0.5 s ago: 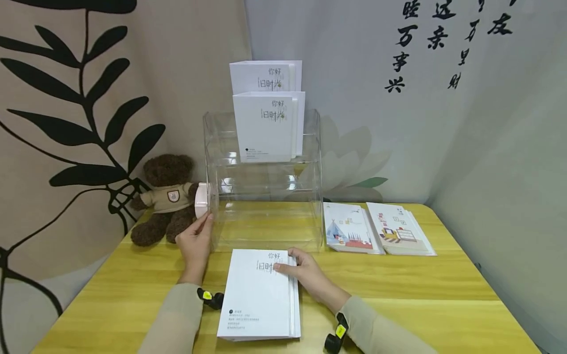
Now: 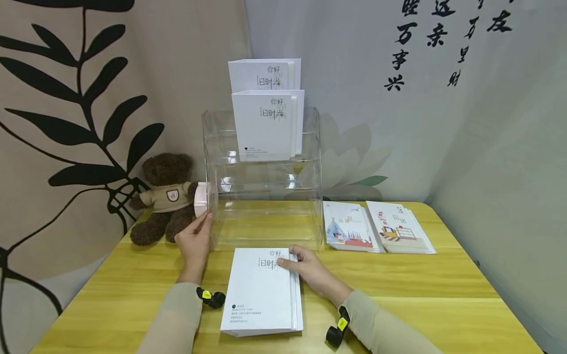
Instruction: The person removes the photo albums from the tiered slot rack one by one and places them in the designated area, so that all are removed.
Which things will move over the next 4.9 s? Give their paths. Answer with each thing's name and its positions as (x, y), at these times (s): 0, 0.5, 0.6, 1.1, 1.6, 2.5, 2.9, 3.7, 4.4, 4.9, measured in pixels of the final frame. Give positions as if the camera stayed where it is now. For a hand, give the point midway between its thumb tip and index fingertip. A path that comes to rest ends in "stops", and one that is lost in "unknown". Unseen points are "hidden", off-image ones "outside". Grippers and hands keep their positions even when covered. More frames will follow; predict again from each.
right hand: (274, 260) (274, 256) (274, 255) (274, 255) (274, 255) (275, 255) (275, 255) (273, 257) (271, 249) (283, 208)

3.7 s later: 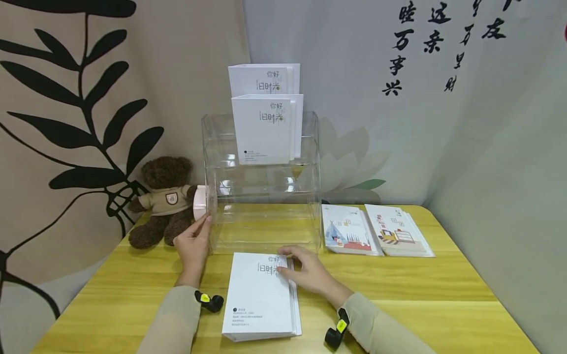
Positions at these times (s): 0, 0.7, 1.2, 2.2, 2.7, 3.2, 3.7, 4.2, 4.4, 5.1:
white photo album: (268, 129) (268, 129) (268, 129) (268, 129) (268, 130) (267, 131) (267, 132) (255, 135) (255, 136) (247, 137)
right hand: (272, 260) (270, 251) (282, 210) (292, 116) (286, 97) (277, 105) (274, 113) (264, 121) (264, 124) (255, 128)

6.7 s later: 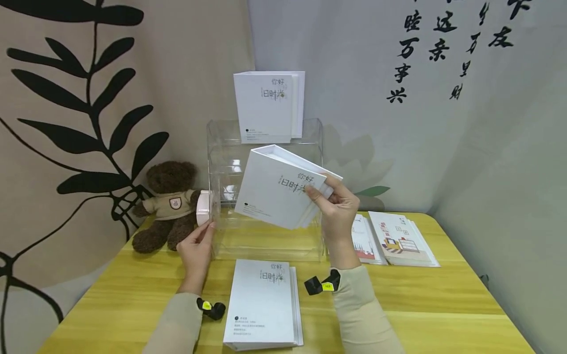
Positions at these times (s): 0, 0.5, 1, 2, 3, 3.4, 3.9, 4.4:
white photo album: (281, 190) (291, 189) (293, 191) (328, 216) (338, 278) (337, 294) (330, 298) (324, 300)
right hand: (305, 181) (316, 179) (318, 180) (348, 198) (353, 247) (347, 259) (338, 264) (333, 264)

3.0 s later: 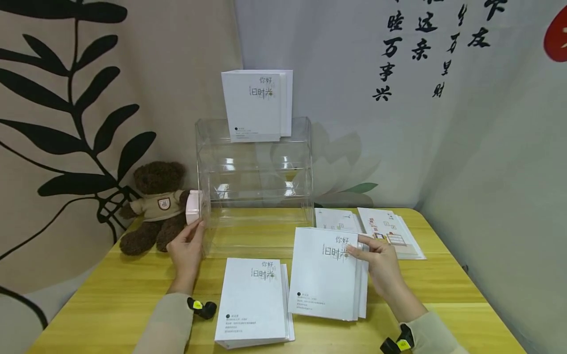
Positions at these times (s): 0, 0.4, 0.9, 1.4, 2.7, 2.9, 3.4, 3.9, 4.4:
white photo album: (328, 273) (328, 288) (320, 293) (314, 295) stops
right hand: (342, 242) (337, 254) (328, 260) (324, 260) (321, 267) (321, 264) (321, 264) (320, 261) (315, 263)

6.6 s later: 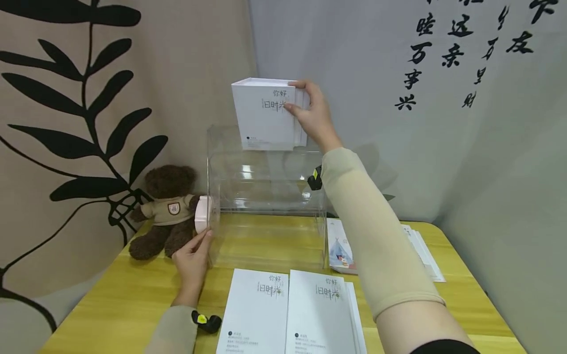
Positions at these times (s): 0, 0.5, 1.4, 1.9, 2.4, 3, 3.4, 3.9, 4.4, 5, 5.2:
white photo album: (270, 115) (272, 119) (280, 133) (292, 154) (310, 188) (326, 193) (343, 199) (363, 221) (384, 257) (403, 302) (403, 305)
right hand: (282, 96) (287, 113) (307, 137) (318, 159) (341, 194) (361, 199) (380, 201) (400, 213) (414, 237) (420, 274) (416, 275)

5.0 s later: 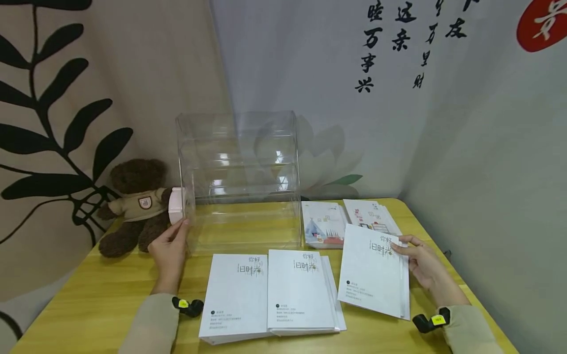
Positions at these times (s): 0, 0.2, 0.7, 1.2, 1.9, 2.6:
white photo album: (374, 270) (374, 273) (370, 282) (364, 284) stops
right hand: (386, 243) (383, 244) (376, 251) (366, 250) stops

